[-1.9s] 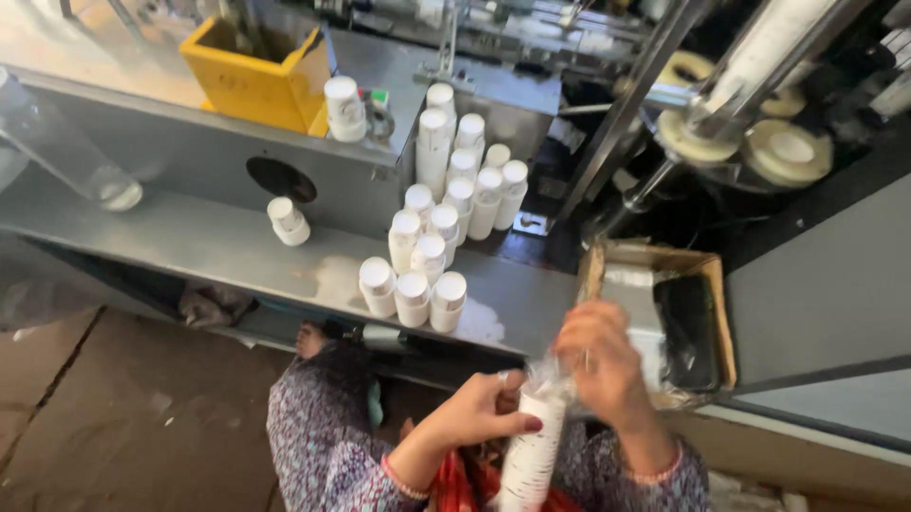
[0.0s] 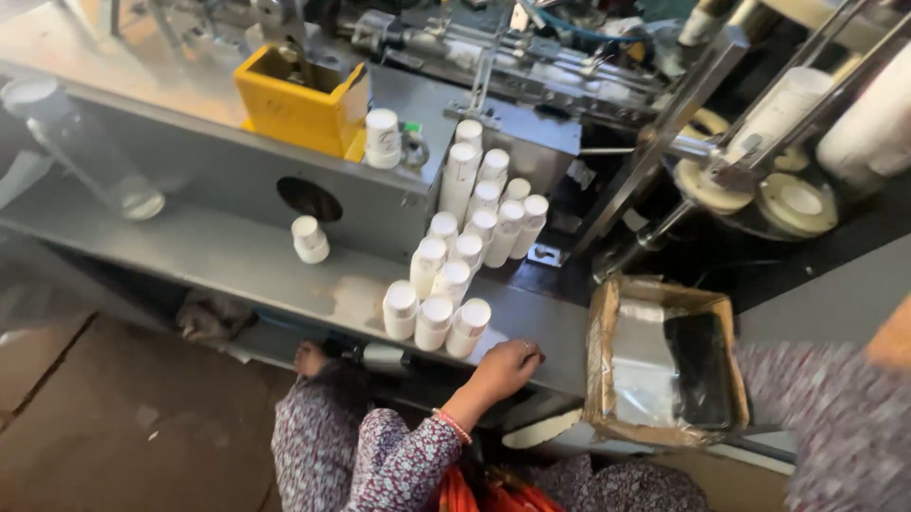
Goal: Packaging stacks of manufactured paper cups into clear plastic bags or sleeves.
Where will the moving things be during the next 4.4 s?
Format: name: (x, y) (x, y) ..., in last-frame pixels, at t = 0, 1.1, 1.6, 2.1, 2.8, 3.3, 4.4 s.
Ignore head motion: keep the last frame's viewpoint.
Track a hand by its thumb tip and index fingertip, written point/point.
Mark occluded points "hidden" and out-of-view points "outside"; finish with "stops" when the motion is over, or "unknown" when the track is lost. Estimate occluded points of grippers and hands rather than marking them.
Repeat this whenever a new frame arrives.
stack of white paper cups: hidden (530, 369) (521, 344) (516, 342) (499, 358) (498, 349) (498, 349)
stack of white paper cups: hidden (516, 373) (507, 358) (514, 354) (509, 308) stops
left hand: (539, 358)/(537, 359) (524, 394)/(505, 361) (494, 379)/(491, 384) (507, 370)/(510, 385) (470, 398)/(464, 401) (470, 402)/(466, 405) (514, 390)/(523, 388)

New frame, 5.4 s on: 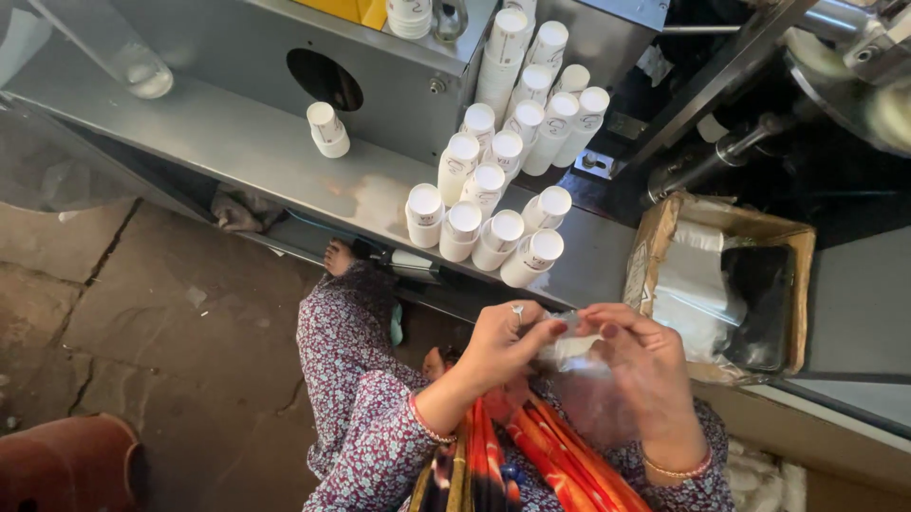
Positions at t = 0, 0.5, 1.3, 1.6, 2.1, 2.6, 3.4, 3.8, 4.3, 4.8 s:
stack of white paper cups: (534, 257) (534, 257) (534, 257) (521, 315) (558, 408) (641, 418) (575, 377) hidden hidden hidden
clear plastic sleeve: (587, 373) (572, 382) (561, 305) (519, 323) (554, 390) (633, 407) (567, 365) hidden hidden hidden
clear plastic sleeve: hidden hidden hidden hidden hidden hidden hidden (594, 372) (520, 365) (568, 379)
left hand: (560, 328)/(545, 336) (552, 333)/(560, 318) (509, 277)/(515, 273) (495, 300)/(496, 299) (549, 302)/(553, 299) (598, 382)/(605, 367) (538, 313)/(537, 319) (559, 327)/(553, 334) (500, 343)/(495, 341) (522, 364)/(546, 352)
right hand: (604, 325)/(590, 318) (594, 347)/(587, 348) (580, 250)/(582, 242) (533, 290)/(537, 280) (564, 345)/(563, 338) (652, 440)/(673, 420) (611, 413)/(606, 402) (623, 389)/(613, 390) (544, 310)/(563, 306) (555, 302)/(561, 281)

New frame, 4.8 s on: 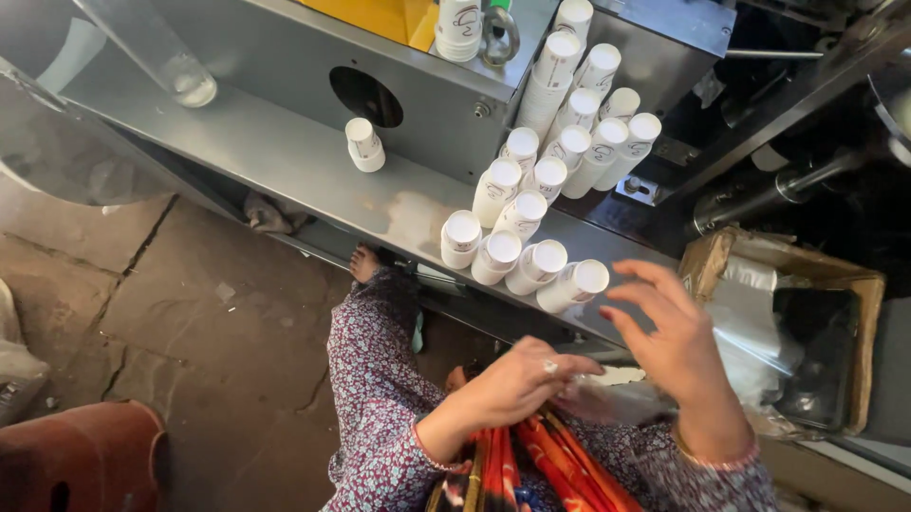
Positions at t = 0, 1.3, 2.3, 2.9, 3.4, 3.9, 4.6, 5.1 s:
stack of white paper cups: (574, 286) (574, 286) (582, 422) outside hidden hidden hidden hidden
stack of white paper cups: (548, 178) (548, 178) (548, 178) (548, 178) (548, 178) (548, 178) (561, 176) (574, 292)
clear plastic sleeve: (609, 398) (639, 341) (598, 403) outside hidden hidden hidden hidden
clear plastic sleeve: hidden hidden hidden hidden (729, 307) (648, 373) (578, 412) (613, 413)
left hand: (562, 379)/(588, 369) (566, 292)/(574, 290) (607, 401)/(607, 373) (567, 342)/(569, 343) (555, 342)/(557, 344) (613, 343)/(621, 334) (565, 355)/(564, 353) (576, 376)/(590, 369)
right hand: (600, 320)/(609, 299) (616, 256)/(613, 251) (642, 338)/(649, 332) (834, 462)/(845, 455) (723, 289)/(728, 284) (665, 389)/(668, 380) (562, 195)/(571, 177) (612, 325)/(621, 304)

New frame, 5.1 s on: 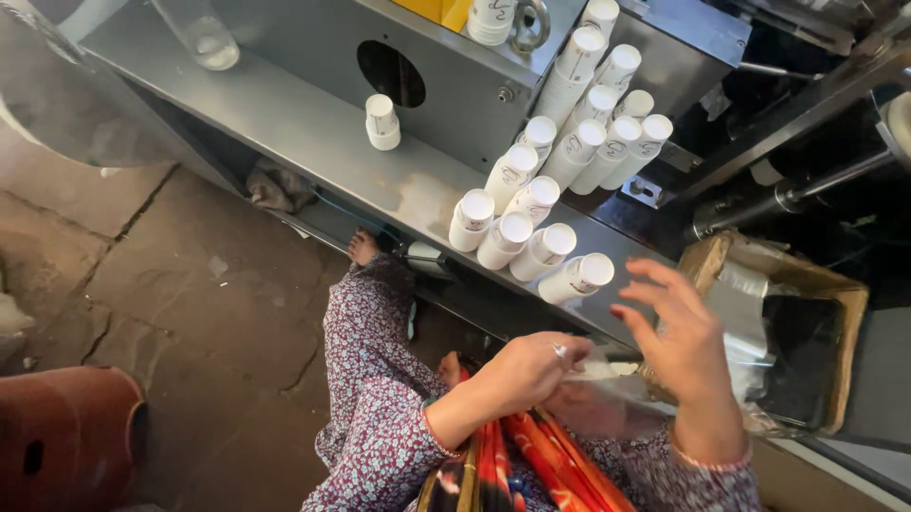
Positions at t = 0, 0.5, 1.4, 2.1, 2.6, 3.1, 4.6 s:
stack of white paper cups: (576, 279) (576, 279) (577, 302) (577, 423) (659, 415) hidden hidden
clear plastic sleeve: (605, 398) (591, 425) (585, 308) (581, 411) (656, 415) hidden hidden
clear plastic sleeve: hidden hidden hidden hidden hidden (720, 322) (547, 382)
left hand: (570, 361)/(584, 355) (569, 348)/(578, 347) (542, 299)/(547, 301) (590, 361)/(598, 349) (595, 383)/(602, 371) (572, 352)/(575, 352) (552, 344)/(546, 341)
right hand: (610, 312)/(620, 291) (611, 367)/(601, 372) (589, 301)/(587, 288) (632, 372)/(629, 363) (677, 439)/(685, 413) (742, 303)/(739, 297) (556, 208)/(568, 188)

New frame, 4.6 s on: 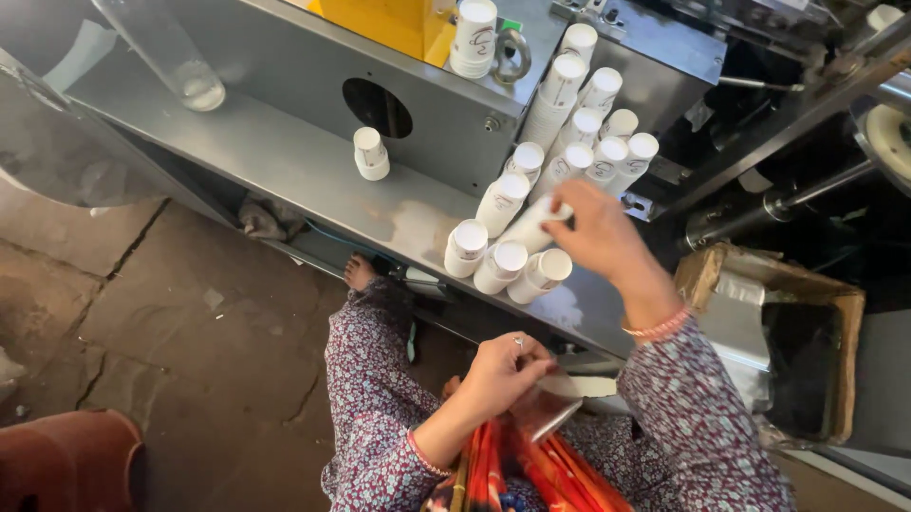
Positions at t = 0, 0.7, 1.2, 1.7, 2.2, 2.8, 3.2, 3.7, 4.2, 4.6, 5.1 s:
stack of white paper cups: (538, 223) (574, 302) (574, 302) (574, 302) (570, 320) (568, 417) (558, 459) hidden hidden hidden hidden
clear plastic sleeve: (548, 405) (588, 409) (668, 464) (761, 388) (646, 305) (572, 402) (558, 458) hidden hidden hidden hidden
clear plastic sleeve: hidden hidden hidden hidden hidden hidden hidden hidden (707, 327) (673, 412) (619, 451)
left hand: (550, 365)/(544, 363) (572, 385)/(597, 359) (576, 391)/(569, 402) (576, 358)/(579, 354) (532, 322)/(535, 319) (574, 344)/(576, 342) (602, 425)/(593, 404) (569, 351)/(572, 354) (562, 345)/(566, 349) (611, 356)/(619, 343) (593, 371)/(619, 350)
right hand: (546, 230)/(556, 209) (586, 390)/(582, 361) (613, 421)/(601, 403) (615, 326)/(613, 322) (584, 307)/(576, 295) (607, 358)/(607, 351) (591, 449)/(596, 427) (823, 437)/(823, 424) (707, 315)/(711, 314) (680, 387)/(684, 383) (615, 386)/(608, 355)

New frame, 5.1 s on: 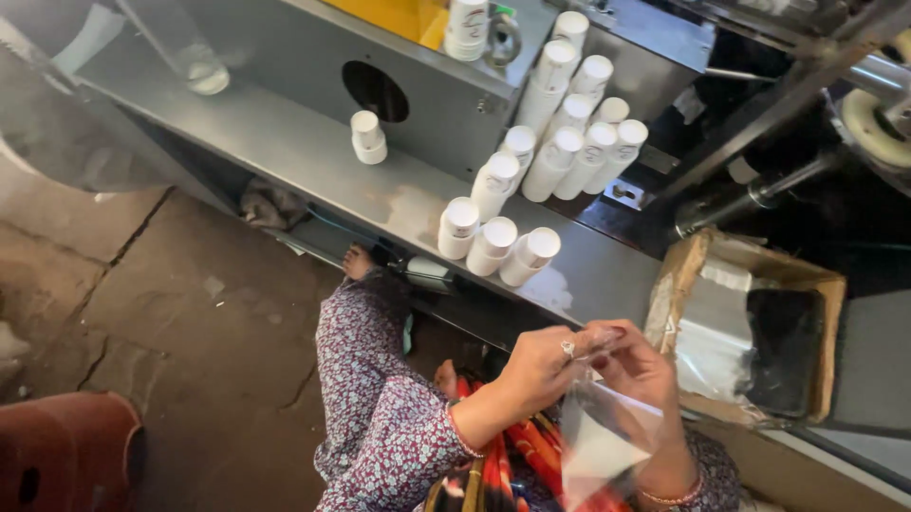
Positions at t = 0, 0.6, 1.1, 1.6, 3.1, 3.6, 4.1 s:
stack of white paper cups: (531, 256) (531, 256) (538, 262) (531, 348) hidden hidden hidden
clear plastic sleeve: (605, 434) (588, 400) (559, 288) (531, 351) hidden hidden hidden
left hand: (581, 356)/(606, 335) (576, 373)/(565, 365) (513, 270)/(519, 271) (522, 297)/(526, 293) (576, 265)/(567, 266) stops
right hand: (603, 371)/(597, 341) (562, 326)/(563, 327) (562, 238)/(562, 235) (556, 288)/(555, 285) outside unknown

